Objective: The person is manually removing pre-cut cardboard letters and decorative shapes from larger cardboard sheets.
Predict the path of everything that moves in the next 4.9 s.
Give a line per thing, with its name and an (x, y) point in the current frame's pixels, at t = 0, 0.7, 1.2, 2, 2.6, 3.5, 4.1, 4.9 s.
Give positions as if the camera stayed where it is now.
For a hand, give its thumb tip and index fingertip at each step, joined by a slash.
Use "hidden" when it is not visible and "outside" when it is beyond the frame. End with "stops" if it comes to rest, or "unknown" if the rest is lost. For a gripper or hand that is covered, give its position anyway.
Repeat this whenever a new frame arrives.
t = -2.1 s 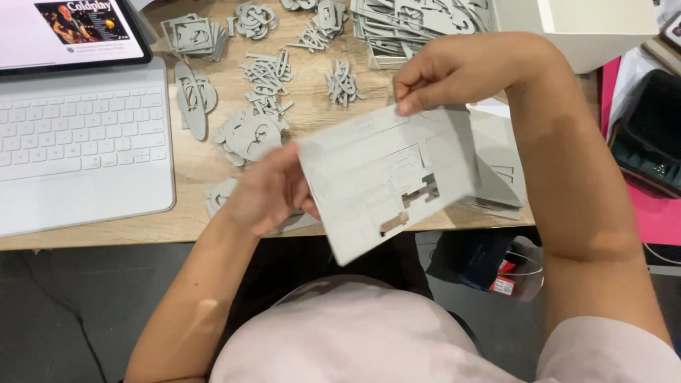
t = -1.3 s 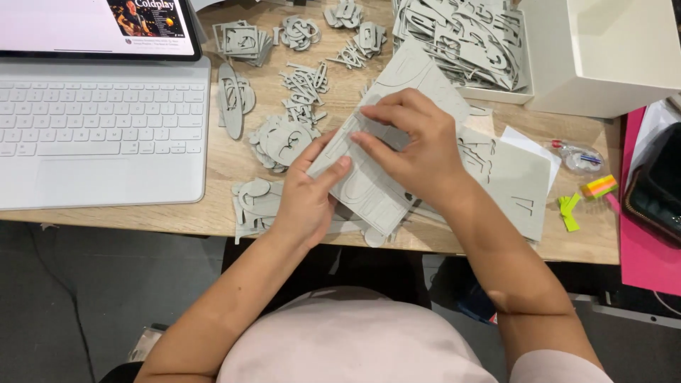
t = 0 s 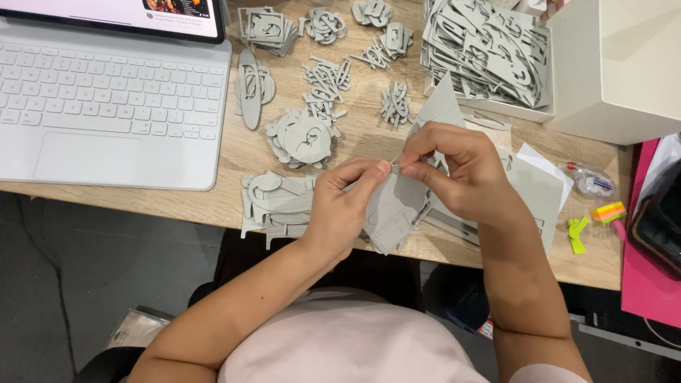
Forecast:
grey pre-cut cardboard sheet: (410, 179) (427, 185) (438, 180) (447, 182) (451, 177) (461, 184) (459, 180) (459, 178)
left hand: (387, 163)/(394, 174) (404, 193)/(412, 192) (414, 210)/(415, 205) (421, 210)/(428, 212) (430, 229)/(425, 221) (420, 218)/(427, 221) (420, 221)/(420, 215) (413, 206)/(418, 202)
right hand: (397, 166)/(398, 165) (421, 177)/(421, 175) (422, 196)/(431, 182) (429, 199)/(450, 197) (438, 214)/(450, 203) (440, 209)/(436, 211) (431, 204)/(428, 202) (429, 200)/(428, 188)

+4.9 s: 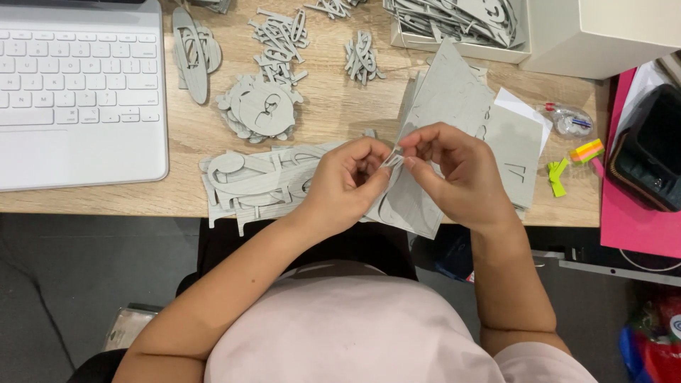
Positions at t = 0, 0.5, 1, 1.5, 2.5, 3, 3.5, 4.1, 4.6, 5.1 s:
grey pre-cut cardboard sheet: (434, 133) (433, 135) (428, 139) (428, 136) (424, 144) (423, 142) (416, 148) (413, 155) stops
small thin cardboard letter: hidden hidden hidden (390, 166) (392, 171) (390, 169) (401, 146) (270, 15) hidden hidden
left hand: (389, 170)/(393, 164) (388, 168)/(391, 171) (398, 180)/(396, 170) (396, 181)/(391, 172) (389, 176)/(386, 173) (390, 179)/(386, 171) (398, 184)/(390, 158) stops
right hand: (405, 161)/(402, 148) (405, 164)/(405, 140) (405, 164)/(406, 141) (394, 170)/(409, 150) (398, 174)/(399, 153) (405, 172)/(401, 153) (415, 133)/(413, 130) outside/(269, 10) (306, 19)/(288, 12) (296, 14)/(291, 10)

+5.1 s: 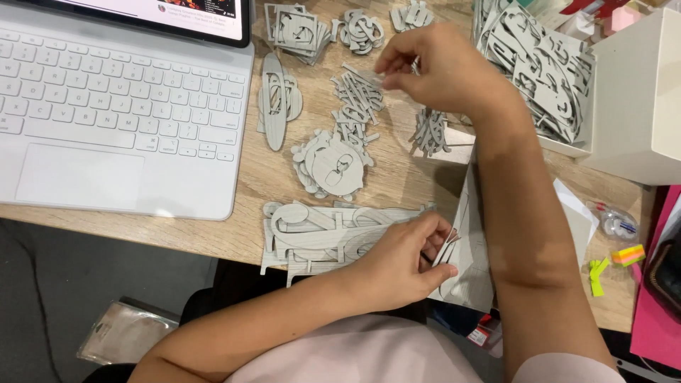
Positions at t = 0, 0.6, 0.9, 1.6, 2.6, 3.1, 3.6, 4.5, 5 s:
grey pre-cut cardboard sheet: (468, 243) (468, 254) (469, 254) (469, 251) (466, 256) (475, 221) (475, 212) (485, 219) (475, 221)
left hand: (454, 272)/(447, 243) (455, 272)/(446, 242) (456, 272)/(446, 242) (454, 272)/(445, 243) (453, 273)/(444, 243) (450, 268)/(444, 239) (436, 256)/(438, 223) (437, 271)/(436, 230) (446, 270)/(434, 243)
right hand: (384, 87)/(380, 82) (357, 122)/(363, 114) (359, 121)/(360, 112) (378, 141)/(348, 116) (361, 105)/(356, 78) (392, 68)/(412, 35) (489, 292)/(501, 259) (440, 286)/(460, 274) (468, 289)/(459, 285)

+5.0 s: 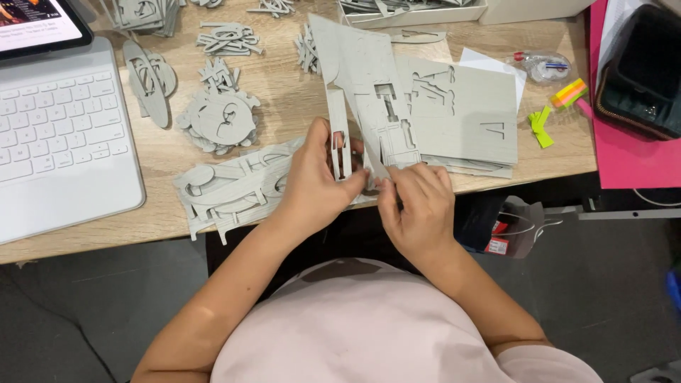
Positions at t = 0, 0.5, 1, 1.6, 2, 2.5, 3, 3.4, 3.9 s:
grey pre-cut cardboard sheet: (368, 112) (377, 119) (402, 133) (388, 161) (385, 179) (398, 205) (431, 212) (414, 204) (408, 171)
long J-shaped cardboard cutout: (362, 128) (389, 118) (404, 160) (414, 204) (456, 175) (496, 127) (304, 182) (275, 190) (253, 200)
left hand: (364, 171)/(340, 148) (359, 175)/(344, 148) (382, 191)/(362, 175) (348, 118)/(370, 119) (375, 145)/(373, 130) (406, 174)/(402, 163) (407, 158)/(411, 138) (396, 159)/(404, 137) (386, 143)/(387, 127)
right hand: (387, 179)/(381, 180) (431, 153)/(433, 142) (390, 124)/(389, 93) (378, 163)/(367, 151) (381, 156)/(377, 152) (499, 120)/(498, 115) (257, 159)/(231, 193) (232, 191)/(221, 210) (373, 60)/(364, 54)

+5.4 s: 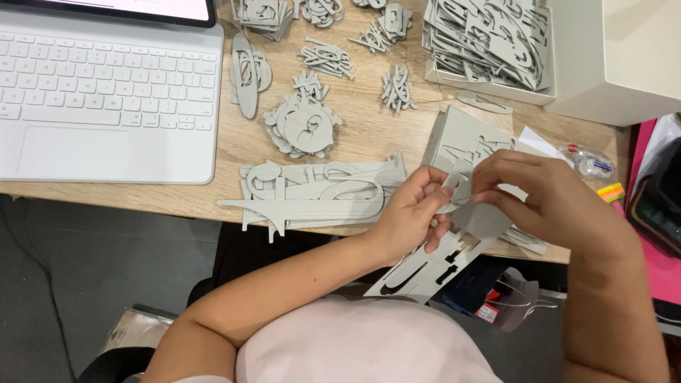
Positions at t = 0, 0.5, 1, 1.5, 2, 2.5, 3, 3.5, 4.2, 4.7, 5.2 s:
grey pre-cut cardboard sheet: (452, 236) (462, 219) (463, 213) (464, 212) (462, 213) (454, 214) (462, 235) (462, 256) (466, 261) (466, 256) (467, 254)
small T-shaped cardboard letter: (460, 179) (433, 50) (374, 30) hidden hidden hidden hidden hidden hidden hidden hidden
left hand: (451, 191)/(449, 193) (451, 185)/(449, 192) (447, 186)/(447, 191) (452, 196)/(452, 194) (447, 198)/(448, 183) (451, 197)/(452, 182) (480, 228)/(469, 220) (486, 250)/(475, 248) (479, 245)/(472, 236) (485, 259)/(473, 253) (478, 237)/(475, 237)
right hand: (478, 195)/(478, 195) (448, 43)/(437, 47) (378, 14)/(372, 26) (349, 39)/(340, 37) (336, 28)/(339, 35) (512, 166)/(506, 146) (498, 204)/(515, 193) (504, 235)/(502, 210) (509, 233)/(504, 242) (512, 222)/(502, 232) (520, 233)/(521, 221)

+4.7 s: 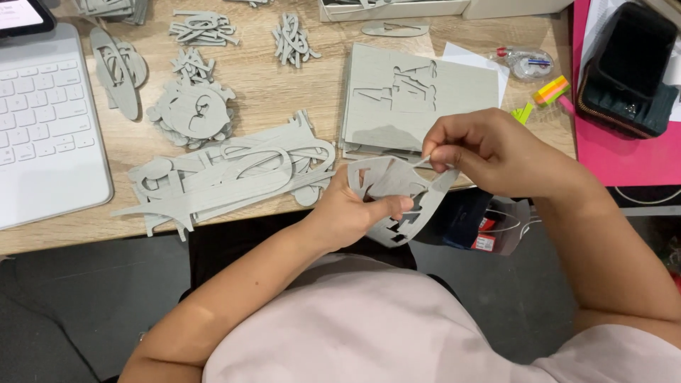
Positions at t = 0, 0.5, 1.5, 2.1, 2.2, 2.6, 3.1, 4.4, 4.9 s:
grey pre-cut cardboard sheet: (396, 200) (395, 197) (388, 179) (390, 191) (394, 193) (389, 193) (384, 197) (341, 162) (363, 127)
rounded decorative cardboard cutout: hidden hidden (392, 155) (401, 163) (403, 165) (403, 155) (404, 164) (186, 108) (186, 108)
left hand: (412, 198)/(401, 195) (401, 176)/(400, 178) (392, 170)/(380, 159) (409, 187)/(395, 154) (412, 192)/(400, 159) (391, 168)/(393, 154) (387, 161)/(392, 181) (329, 142)/(325, 113) (359, 174)/(348, 145)
right hand: (434, 151)/(428, 164) (442, 160)/(440, 147) (426, 153)/(433, 149) (408, 177)/(423, 152) (403, 176)/(420, 159) (401, 157)/(409, 137) (400, 168)/(412, 165) unknown

